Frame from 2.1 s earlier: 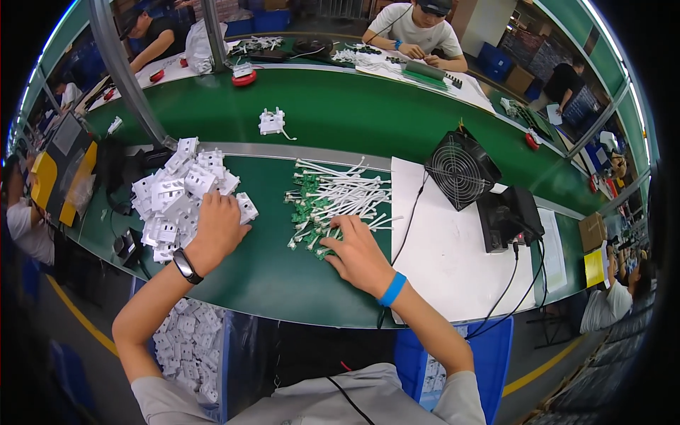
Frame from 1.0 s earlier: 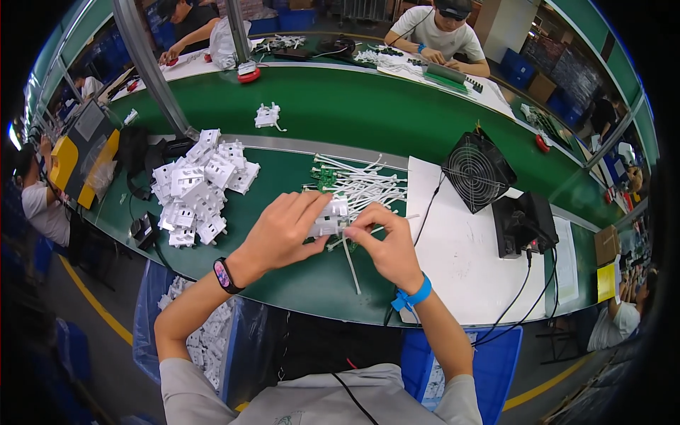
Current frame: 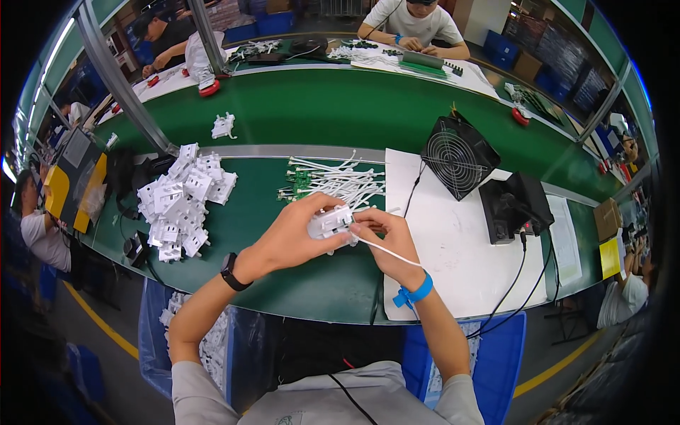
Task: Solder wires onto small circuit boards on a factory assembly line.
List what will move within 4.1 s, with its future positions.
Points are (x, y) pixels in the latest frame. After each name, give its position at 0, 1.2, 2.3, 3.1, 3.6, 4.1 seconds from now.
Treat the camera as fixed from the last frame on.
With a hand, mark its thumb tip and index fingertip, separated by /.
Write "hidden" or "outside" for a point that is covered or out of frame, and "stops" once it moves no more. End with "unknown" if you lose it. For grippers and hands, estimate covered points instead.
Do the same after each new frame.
white plastic socket housing: (333, 223) (422, 228) (429, 226) (428, 223) (421, 224) (421, 224)
green circuit board with white cable: (352, 228) (434, 222) (438, 224) (436, 221) (431, 224) (431, 226)
black soldering iron: (528, 214) (528, 214) (528, 212) (526, 215) (501, 223) (484, 229)
left hand: (344, 235)/(341, 205) (433, 227)/(425, 219) (423, 239)/(432, 210) (421, 235)/(432, 209) (412, 238)/(429, 222) (412, 238)/(427, 224)
right hand: (352, 225)/(351, 219) (516, 213)/(520, 214) (520, 201)/(520, 203) (522, 201)/(523, 204) (511, 220)/(508, 222) (481, 225)/(486, 229)

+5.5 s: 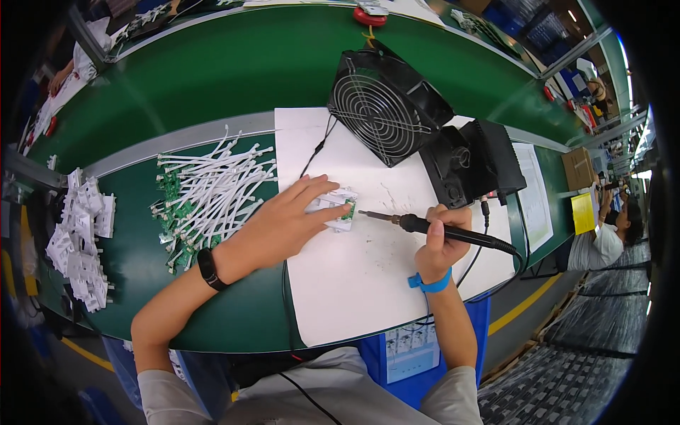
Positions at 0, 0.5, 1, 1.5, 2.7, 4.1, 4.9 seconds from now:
white plastic socket housing: (336, 209) (348, 208) (347, 206) (351, 214) (338, 212) (334, 213) (336, 221)
black soldering iron: (433, 228) (424, 234) (422, 238) (441, 225) (409, 241) (424, 244) (505, 180)
left hand: (322, 227)/(348, 207) (322, 225)/(349, 206) (322, 225)/(349, 206) (337, 243)/(343, 214) (340, 248)/(333, 218) stops
right hand: (431, 217)/(439, 219) (410, 225)/(421, 226) (407, 226)/(419, 227) (433, 214)/(445, 216) (386, 229)/(403, 232) (410, 229)/(426, 237) (509, 168)/(507, 182)

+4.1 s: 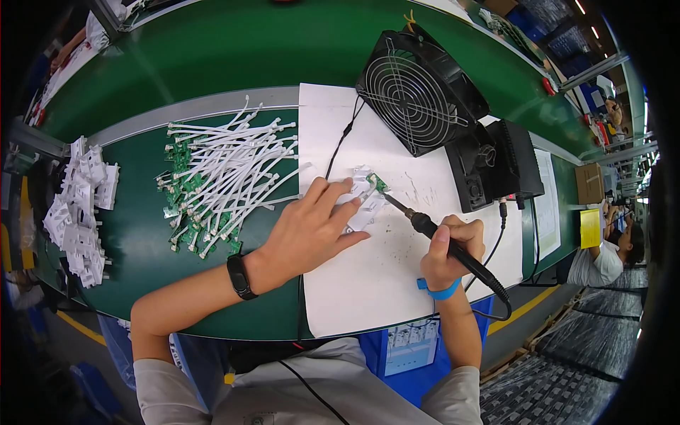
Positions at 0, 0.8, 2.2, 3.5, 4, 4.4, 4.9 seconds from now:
white plastic socket housing: (364, 198) (368, 208) (65, 103) stops
green circuit board with white cable: (377, 184) (378, 188) (42, 144) stops
black soldering iron: (443, 239) (526, 185) (516, 174) stops
white plastic socket housing: hidden hidden (97, 159) (101, 140) (149, 182) (171, 201) (200, 232)
green circuit board with white cable: hidden hidden hidden (136, 91) (152, 163) (178, 171) (231, 221)
left hand: (358, 235)/(354, 204) (360, 234)/(355, 202) (150, 109)/(126, 95) (114, 151)/(98, 123) (165, 203)/(134, 114) (180, 213)/(165, 128) (210, 264)/(199, 172)
right hand: (434, 223)/(448, 233) (532, 172)/(529, 186) (318, 206)/(328, 205) (139, 102)/(147, 104) (160, 173)/(163, 169) (182, 180)/(184, 177) (216, 217)/(218, 201)

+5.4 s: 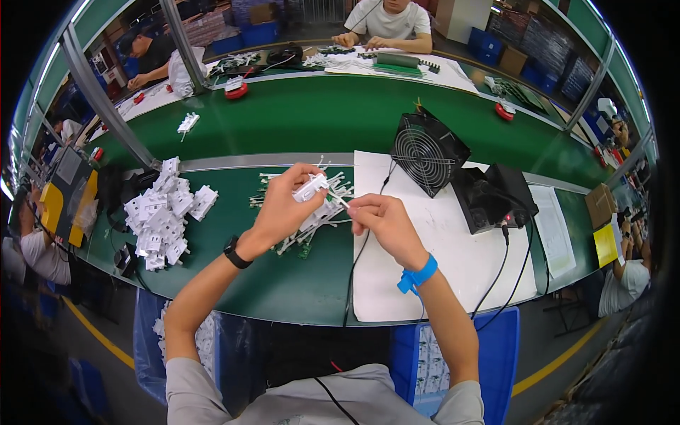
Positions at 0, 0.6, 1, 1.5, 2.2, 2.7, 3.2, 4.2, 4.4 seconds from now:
black soldering iron: (508, 199) (508, 199) (508, 199) (516, 231) (466, 239) (464, 246) (463, 245) (458, 247) (457, 247)
white plastic socket housing: (310, 189) (384, 224) (406, 234) (406, 229) (400, 235) (400, 234) (400, 234) (394, 230) (393, 230)
green circuit board with white cable: (328, 191) (395, 218) (416, 237) (414, 225) (408, 234) (407, 234) (408, 234) (402, 232) (402, 232)
left hand: (325, 190)/(320, 176) (391, 222)/(391, 196) (411, 239)/(414, 222) (405, 238)/(410, 210) (393, 250)/(406, 231) (392, 251)/(406, 231) (392, 251)/(405, 231) (384, 245)/(401, 229) (384, 246)/(401, 229)
right hand: (352, 207)/(346, 207) (451, 223)/(454, 218) (490, 186)/(491, 189) (506, 215)/(508, 219) (464, 227)/(468, 232) (457, 234)/(466, 238) (458, 234)/(465, 238) (452, 236)/(460, 241) (451, 237)/(459, 241)

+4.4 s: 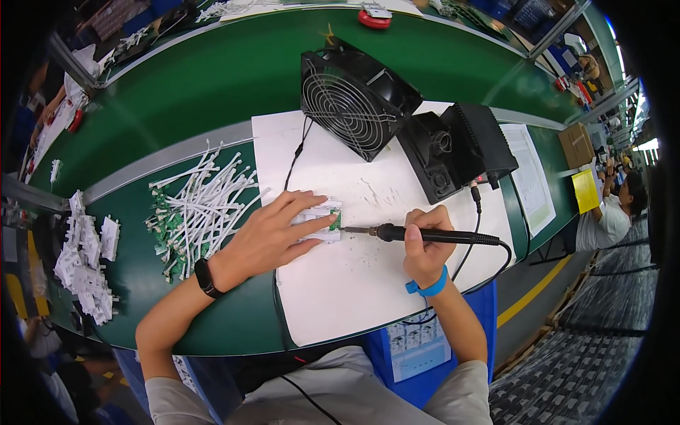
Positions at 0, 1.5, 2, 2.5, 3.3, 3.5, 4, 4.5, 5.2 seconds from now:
black soldering iron: (414, 234) (397, 224) (389, 235) (393, 235) (410, 228) (408, 229) (449, 237) (479, 247) (485, 254)
white plastic socket housing: (322, 220) (332, 209) (330, 209) (331, 208) (333, 209) (333, 209) (336, 211) (334, 211) hidden
green circuit board with white cable: (335, 220) (337, 193) (338, 192) (339, 192) (340, 192) (340, 192) (340, 193) (338, 192) hidden
left hand: (314, 242)/(332, 218) (338, 245)/(330, 215) stops
right hand: (404, 224)/(416, 227) (381, 217)/(399, 216) (372, 224)/(391, 221) (380, 224)/(398, 222) (401, 218)/(413, 220) (398, 218)/(411, 221) (446, 229)/(457, 228) (470, 240)/(475, 234) (476, 248)/(481, 240)

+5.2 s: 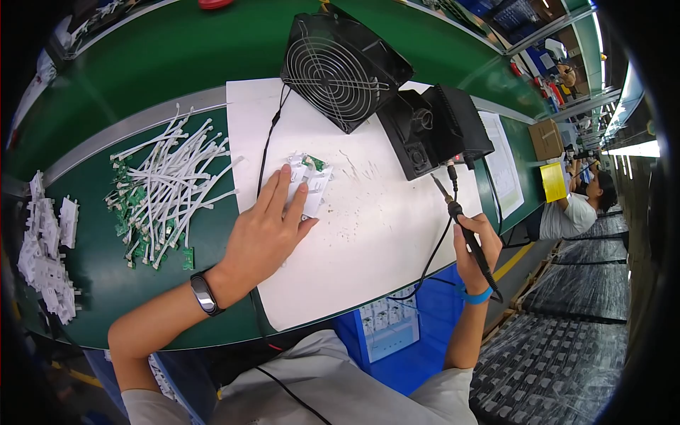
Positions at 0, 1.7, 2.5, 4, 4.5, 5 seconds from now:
black soldering iron: (465, 229) (449, 218) (449, 226) (471, 220) (454, 232) (447, 236)
right hand: (454, 225)/(459, 216) (440, 211)/(445, 205) (439, 215)/(446, 215) (477, 203)/(466, 232) (442, 224)/(450, 217) (438, 233)/(443, 225)

